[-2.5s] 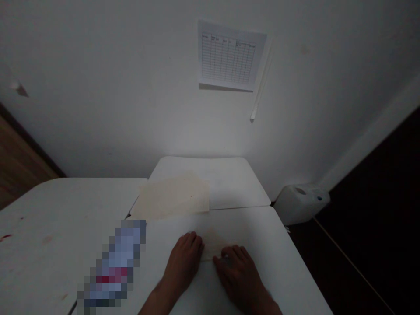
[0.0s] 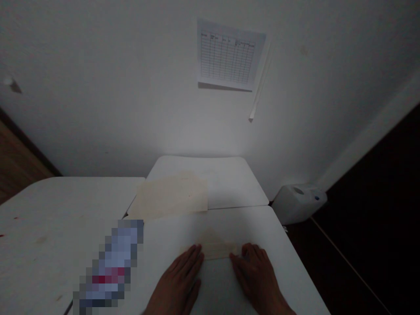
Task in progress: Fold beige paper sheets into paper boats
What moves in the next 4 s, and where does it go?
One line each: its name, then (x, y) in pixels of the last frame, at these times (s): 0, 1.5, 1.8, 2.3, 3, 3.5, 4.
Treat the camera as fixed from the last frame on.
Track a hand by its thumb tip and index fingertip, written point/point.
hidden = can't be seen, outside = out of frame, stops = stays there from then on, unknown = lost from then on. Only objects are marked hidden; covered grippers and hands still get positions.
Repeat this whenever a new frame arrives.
left hand: (199, 281)/(208, 256) (201, 282)/(207, 255) (209, 284)/(212, 254) (184, 280)/(186, 257) (193, 261)/(198, 255) (191, 255)/(198, 248) (190, 255)/(199, 242)
right hand: (237, 264)/(232, 259) (222, 273)/(215, 248) (223, 274)/(215, 248) (221, 274)/(216, 247) (226, 259)/(218, 251) (224, 254)/(219, 251) (227, 252)/(219, 238)

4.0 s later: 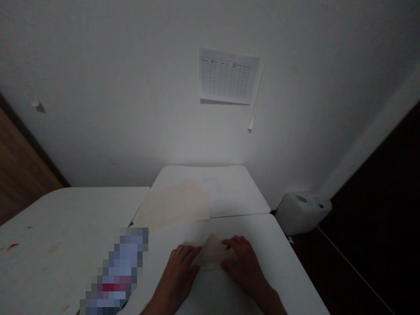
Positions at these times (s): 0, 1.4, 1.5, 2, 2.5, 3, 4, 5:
folded beige paper sheet: (212, 253) (212, 258) (212, 259) (212, 261) (209, 259) (205, 259) stops
left hand: (194, 264)/(202, 250) (193, 266)/(195, 273) (193, 266)/(196, 272) (193, 272)/(201, 271) (191, 284)/(205, 275) (197, 283)/(201, 288) (196, 273)/(198, 279) (184, 299)/(193, 284)
right hand: (230, 261)/(222, 246) (229, 255)/(230, 260) (229, 255)/(229, 261) (228, 256)/(228, 262) (223, 267)/(214, 263) (214, 273)/(210, 269) (208, 285)/(204, 283) (209, 285)/(205, 285)

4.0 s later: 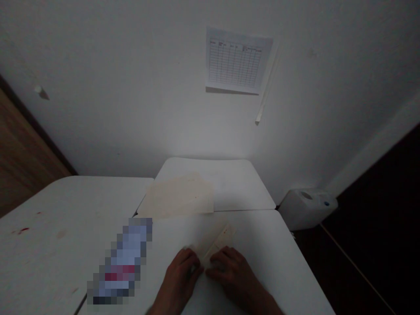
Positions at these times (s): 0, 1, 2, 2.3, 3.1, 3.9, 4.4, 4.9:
folded beige paper sheet: (209, 251) (208, 253) (212, 254) (213, 255) (210, 243) (215, 238) (215, 236) (215, 234)
left hand: (200, 264)/(201, 270) (188, 289)/(196, 275) (189, 285)/(196, 275) (189, 272)/(194, 268) (203, 265)/(209, 253) (224, 257)/(228, 256) (224, 251)/(224, 257) (222, 245)/(224, 251)
right hand: (212, 277)/(207, 274) (212, 276)/(208, 276) (229, 270)/(218, 268) (231, 258)/(223, 255) (231, 241)/(229, 230) (233, 240)/(237, 222) (234, 242)/(233, 226) (239, 245)/(234, 241)

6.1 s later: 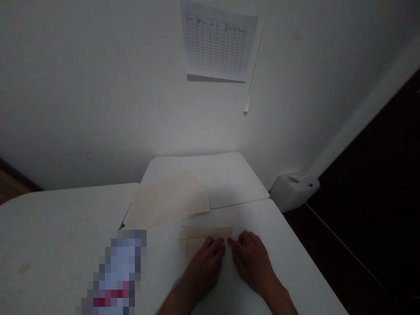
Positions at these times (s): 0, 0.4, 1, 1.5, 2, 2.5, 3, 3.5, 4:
folded beige paper sheet: (204, 242) (204, 241) (204, 240) (203, 240) (206, 241) (206, 250) (206, 253) stops
left hand: (216, 259)/(227, 251) (216, 259)/(227, 250) (217, 259)/(227, 256) (217, 261)/(228, 253) (210, 258)/(222, 250) (185, 256)/(197, 250) (185, 250)/(192, 249) (186, 249)/(192, 245) (185, 248)/(191, 251)
right hand: (237, 251)/(227, 241) (237, 251)/(227, 241) (237, 250)/(227, 242) (237, 253)/(224, 242) (234, 244)/(230, 240) (230, 239)/(230, 238) (231, 239)/(226, 237) (235, 241)/(226, 240) (224, 241)/(218, 241)

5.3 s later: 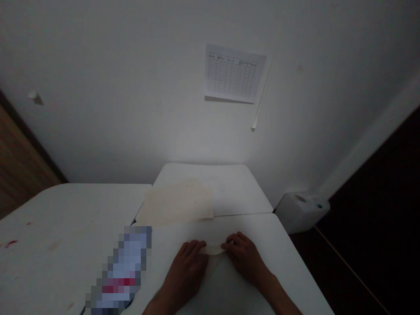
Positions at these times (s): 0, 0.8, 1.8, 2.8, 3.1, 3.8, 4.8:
folded beige paper sheet: (210, 258) (209, 258) (207, 257) (209, 258) (208, 258) (208, 258) (213, 247)
left hand: (201, 262)/(208, 263) (201, 262)/(210, 255) (197, 267)/(202, 250) (191, 265)/(197, 252) (190, 252)/(192, 252) (188, 249)/(192, 247) (192, 273)/(202, 258)
right hand: (228, 250)/(221, 248) (227, 248)/(221, 247) (220, 258)/(213, 257) (234, 258)/(225, 248) (228, 252)/(227, 254) (225, 243)/(226, 243) (235, 261)/(226, 255)

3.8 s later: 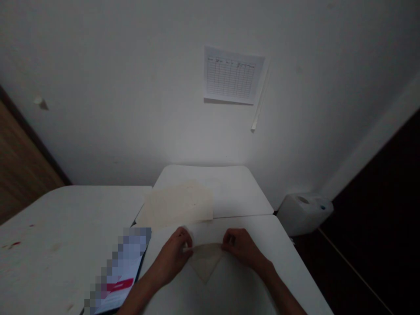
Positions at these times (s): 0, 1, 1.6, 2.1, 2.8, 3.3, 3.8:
folded beige paper sheet: (207, 260) (212, 249) (209, 250) (210, 250) (204, 250) (195, 248) (196, 248)
left hand: (187, 251)/(191, 249) (191, 276)/(201, 260) (193, 278)/(201, 262) (189, 271)/(194, 265) (190, 256)/(189, 265) (187, 257)/(188, 249) (188, 254)/(191, 243)
right hand: (224, 245)/(225, 245) (234, 263)/(226, 257) (221, 270)/(214, 252) (234, 267)/(229, 253) (218, 256)/(213, 258) (202, 246)/(201, 248) (205, 244)/(204, 247)

